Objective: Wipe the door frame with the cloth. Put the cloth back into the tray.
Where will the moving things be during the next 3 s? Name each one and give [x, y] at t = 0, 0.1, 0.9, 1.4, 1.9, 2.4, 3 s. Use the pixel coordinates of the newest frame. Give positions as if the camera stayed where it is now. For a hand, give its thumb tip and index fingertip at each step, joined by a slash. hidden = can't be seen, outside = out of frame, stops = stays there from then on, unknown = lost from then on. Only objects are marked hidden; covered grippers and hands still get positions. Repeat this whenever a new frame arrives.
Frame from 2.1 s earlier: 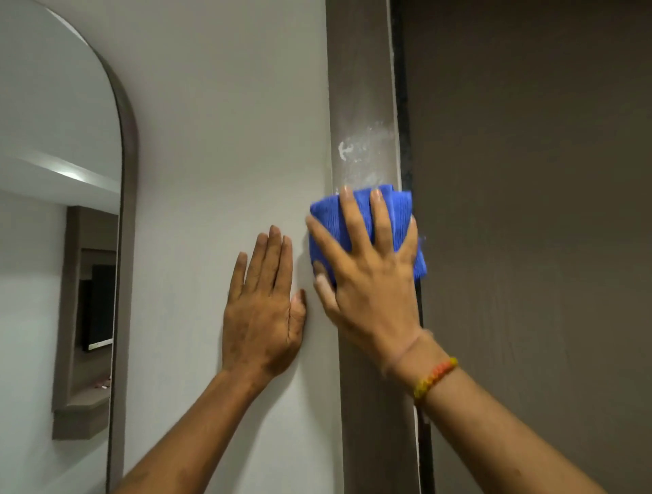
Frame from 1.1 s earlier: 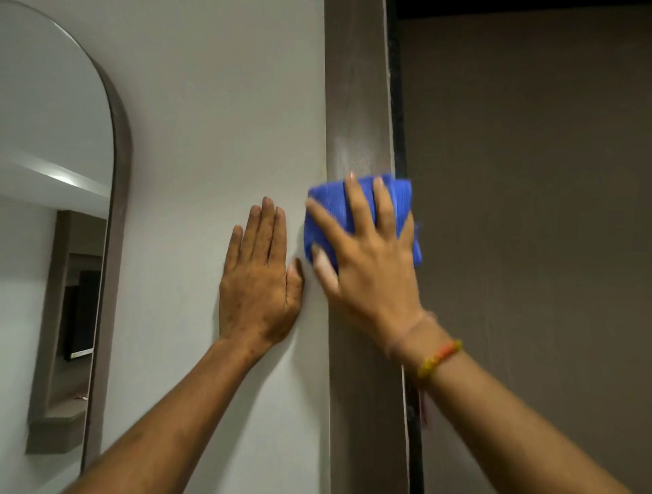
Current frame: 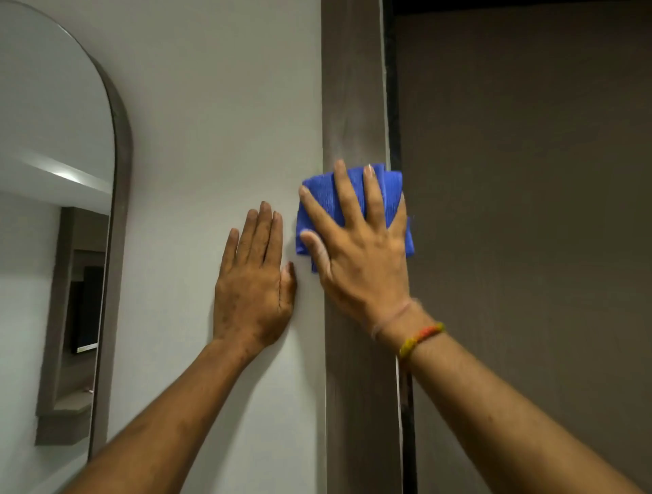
blue microfiber cloth: [354, 214] [352, 167] [357, 224] [356, 211] [356, 225] outside hidden
left hand: [289, 260]/[275, 213] [288, 262]/[272, 213] [292, 250]/[276, 201] [299, 224]/[281, 176] [292, 228]/[278, 184] outside unknown
right hand: [303, 230]/[310, 181] [305, 181]/[309, 134] [315, 241]/[330, 190] [313, 229]/[326, 177] [303, 252]/[325, 194] outside unknown

